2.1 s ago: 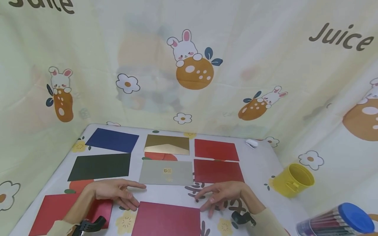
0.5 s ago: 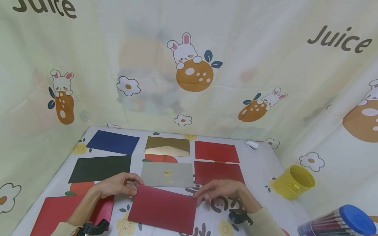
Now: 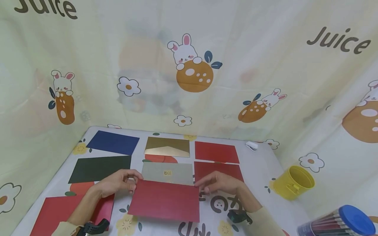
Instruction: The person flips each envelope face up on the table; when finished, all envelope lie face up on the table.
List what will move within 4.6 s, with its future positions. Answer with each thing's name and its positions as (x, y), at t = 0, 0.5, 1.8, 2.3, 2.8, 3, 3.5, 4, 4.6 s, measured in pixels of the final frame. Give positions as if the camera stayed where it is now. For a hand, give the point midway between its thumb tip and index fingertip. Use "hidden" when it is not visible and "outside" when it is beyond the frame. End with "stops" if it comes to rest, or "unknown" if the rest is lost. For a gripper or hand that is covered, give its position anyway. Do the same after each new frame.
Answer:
burgundy envelope: (165, 201) (168, 188) (167, 169) (165, 181) (165, 198) (165, 202) (165, 207) stops
left hand: (148, 182) (150, 174) (147, 162) (148, 169) (148, 182) (148, 186) (149, 189) (151, 187) (136, 182)
right hand: (206, 185) (204, 175) (202, 163) (198, 169) (198, 185) (197, 187) (198, 191) (198, 192) (184, 186)

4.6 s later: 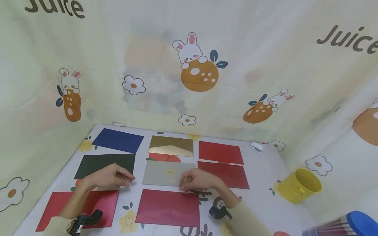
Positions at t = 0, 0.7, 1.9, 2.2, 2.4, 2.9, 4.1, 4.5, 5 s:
bright red envelope: (79, 210) (79, 210) (85, 208) (87, 207) (93, 202) (96, 199) (94, 164) (105, 144) (109, 155)
left hand: (140, 180) (111, 184) (115, 186) (112, 185) (100, 183) (92, 179) (81, 160) (89, 153) (86, 151)
right hand: (187, 186) (146, 185) (130, 188) (131, 188) (136, 185) (137, 181) (143, 157) (148, 151) (148, 152)

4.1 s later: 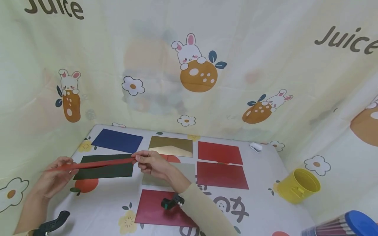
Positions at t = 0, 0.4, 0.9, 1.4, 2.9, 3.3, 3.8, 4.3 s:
bright red envelope: (93, 165) (105, 145) (108, 156) (106, 173) (95, 199) (96, 204) stops
left hand: (81, 160) (89, 153) (85, 151) (91, 162) (86, 177) (88, 167) (90, 161) (88, 158)
right hand: (143, 157) (147, 152) (147, 152) (141, 167) (134, 183) (136, 171) (140, 162) (141, 162)

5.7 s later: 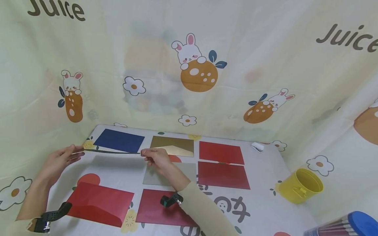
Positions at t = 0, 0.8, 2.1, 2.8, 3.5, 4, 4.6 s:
dark green envelope: (112, 152) (111, 161) (111, 169) stops
left hand: (90, 146) (93, 158) (94, 166) (94, 166) (100, 151) (105, 143) (105, 143)
right hand: (149, 151) (148, 157) (147, 161) (147, 162) (152, 150) (148, 147) (148, 147)

